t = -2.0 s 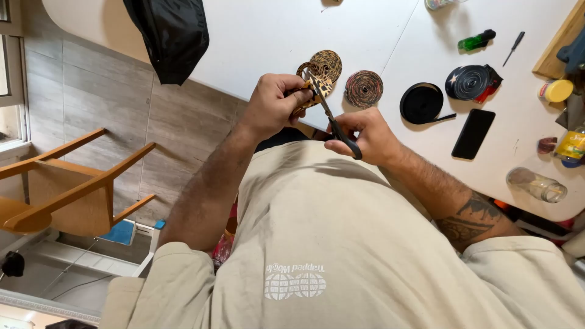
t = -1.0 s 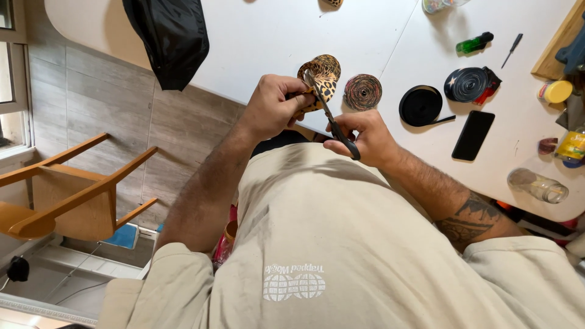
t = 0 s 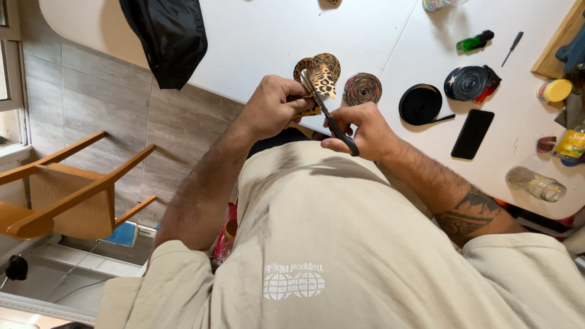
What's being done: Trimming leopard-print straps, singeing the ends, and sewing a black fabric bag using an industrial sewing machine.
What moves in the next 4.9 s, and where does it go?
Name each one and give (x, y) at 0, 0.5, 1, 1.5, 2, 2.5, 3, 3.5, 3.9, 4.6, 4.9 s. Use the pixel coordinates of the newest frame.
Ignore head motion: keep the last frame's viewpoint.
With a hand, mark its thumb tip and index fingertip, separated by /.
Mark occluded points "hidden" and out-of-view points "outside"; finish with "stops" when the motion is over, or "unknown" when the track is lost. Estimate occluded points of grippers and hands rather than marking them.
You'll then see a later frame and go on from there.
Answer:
black-handled scissors: (326, 113) (382, 70) (405, 47) (401, 44) stops
short leopard-print strap piece: (308, 109) (272, 100) (298, 106) (300, 108) (303, 96) (240, 113) (235, 101) (254, 101) (258, 99) (253, 97) (252, 98)
red and black torch lighter: (490, 85) (490, 85) (490, 85) (487, 86) (464, 72) (340, 109) (324, 101) (331, 96) (333, 99) (334, 105) (332, 105)
left hand: (308, 102)/(308, 112) (274, 92)/(278, 96) (297, 113)/(304, 95) (307, 113)/(305, 100) (309, 112)/(298, 101) (235, 111)/(235, 96) (237, 94)/(201, 75) (253, 92)/(227, 77) (257, 92)/(230, 76) (252, 89)/(223, 74) (250, 90)/(221, 75)
right hand: (323, 142)/(328, 130) (359, 90)/(384, 58) (405, 76)/(423, 49) (481, 91)/(507, 77) (461, 68)/(486, 49) (347, 104)/(336, 81) (342, 81)/(323, 74) (349, 73)/(334, 79) (350, 78)/(336, 83) (351, 87)/(337, 91) (348, 89)/(336, 93)

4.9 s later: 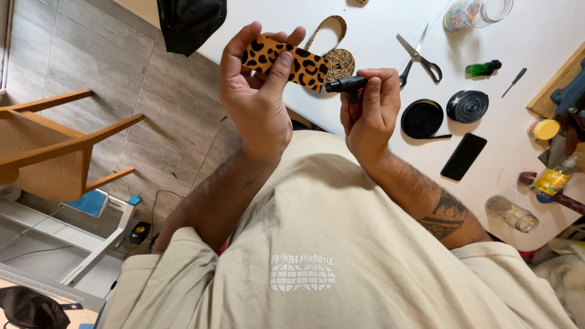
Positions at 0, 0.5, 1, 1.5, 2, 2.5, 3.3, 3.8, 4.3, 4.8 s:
short leopard-print strap piece: (285, 62) (288, 64) (290, 65) (288, 64) (325, 75) (336, 101) (343, 60) (336, 78) (334, 81) (322, 101)
red and black torch lighter: (355, 92) (357, 88) (362, 80) (380, 73) (380, 85) (374, 78) (424, 70) (432, 87) (436, 89) (433, 78)
left hand: (285, 54)/(260, 30) (289, 56)/(264, 32) (290, 56)/(265, 32) (294, 56)/(256, 22) (354, 91)/(347, 87) (337, 107)/(350, 66) (329, 63)/(327, 80) (336, 92)/(339, 98) (334, 87)/(333, 102) (337, 106)/(330, 120)
right hand: (377, 77)/(363, 80) (378, 75)/(367, 77) (385, 69)/(374, 70) (411, 64)/(397, 44) (344, 92)/(374, 79) (345, 96)/(363, 67) (443, 71)/(432, 57) (477, 99)/(446, 76) (478, 98)/(448, 79) (474, 84)/(444, 68)

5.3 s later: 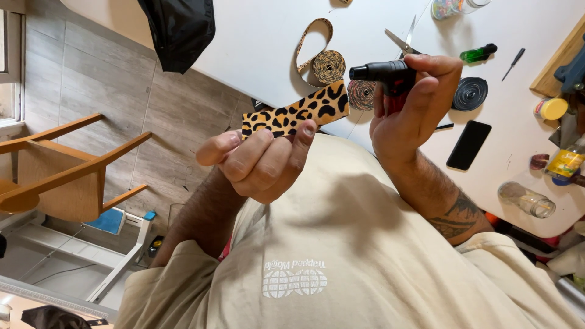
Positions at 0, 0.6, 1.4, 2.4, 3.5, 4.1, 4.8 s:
short leopard-print strap piece: (296, 113) (292, 110) (292, 109) (273, 86) (426, 132) (284, 48) (173, 64)
red and black torch lighter: (393, 80) (394, 89) (397, 98) (446, 50) (461, 32) stops
left hand: (307, 120)/(306, 130) (303, 115)/(302, 128) (301, 114)/(301, 127) (271, 79)/(261, 79) (258, 56)/(263, 52) (280, 60)/(281, 54) (169, 65)/(169, 69)
right hand: (435, 80)/(411, 68) (438, 90)/(417, 75) (441, 103)/(419, 84) (450, 47)/(464, 43) (421, 134)/(428, 136) (283, 60)/(285, 64) outside

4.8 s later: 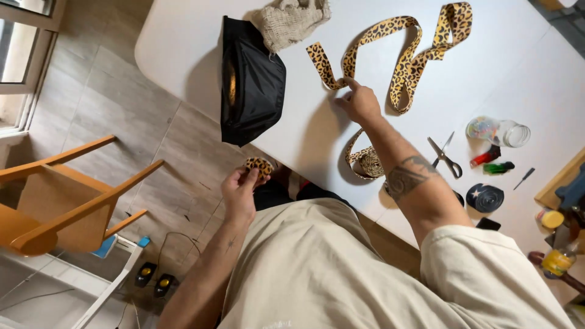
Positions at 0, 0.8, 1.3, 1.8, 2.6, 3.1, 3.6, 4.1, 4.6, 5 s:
short leopard-print strap piece: (260, 167) (190, 212) outside outside outside (144, 53) (174, 36) (207, 21) hidden hidden
long leopard-print strap: (407, 59) (339, 115) (242, 221) (15, 233) outside (230, 33) (236, 43) hidden hidden hidden
left hand: (256, 168)/(255, 170) (186, 215)/(192, 210) outside outside outside (138, 67)/(156, 54) (111, 112)/(127, 102) (135, 257)/(142, 254) outside/(60, 318) outside
right hand: (334, 100)/(342, 81) (274, 165)/(308, 186) outside unknown

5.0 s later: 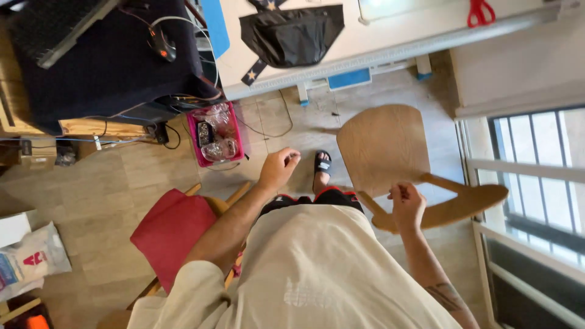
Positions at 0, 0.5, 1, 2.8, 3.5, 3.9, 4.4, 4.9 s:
short star-print strap piece: hidden hidden hidden hidden (426, 59) (407, 67) (413, 82) (411, 81)
metal strap ring: hidden outside outside hidden (441, 43) (418, 57) (423, 72) (412, 79)
left hand: (299, 156)/(300, 153) (285, 17)/(284, 6) outside unknown
right hand: (395, 186)/(394, 188) (399, 107)/(397, 109) (406, 164)/(405, 166) (366, 11)/(367, 10) (441, 48)/(442, 43) (421, 51)/(422, 47) (420, 69)/(417, 66) (411, 77)/(411, 74)

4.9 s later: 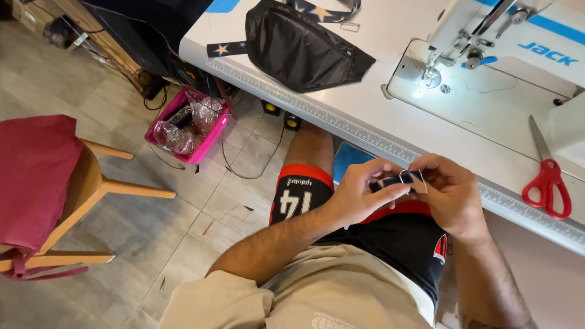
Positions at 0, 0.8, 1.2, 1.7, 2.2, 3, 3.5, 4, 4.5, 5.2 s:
short star-print strap piece: (402, 182) (383, 174) (397, 180) (436, 145) (431, 156) (440, 134) (393, 106) (348, 51) (344, 27) hidden
metal strap ring: (406, 177) (383, 165) (400, 170) (457, 139) (450, 153) hidden hidden hidden hidden hidden
black fabric bag: (304, 49) (304, 49) (304, 49) (304, 49) (304, 49) (332, 81) (340, 51) (341, 65) (321, 77) (335, 87)
left hand: (402, 183)/(406, 177) (380, 176)/(380, 131) (391, 187)/(397, 153) (362, 207)/(368, 203) (377, 216)/(378, 218) (331, 86)/(334, 74) (395, 115)/(397, 91) (344, 45)/(345, 46) (340, 18)/(342, 28) (322, 93)/(334, 74)
right hand: (408, 178)/(410, 174) (383, 180)/(402, 170) (407, 186)/(405, 169) (449, 151)/(447, 133) (441, 164)/(441, 144) (449, 135)/(441, 121) (387, 118)/(391, 114) (364, 104)/(370, 90) (339, 90)/(345, 74) (362, 105)/(355, 108)

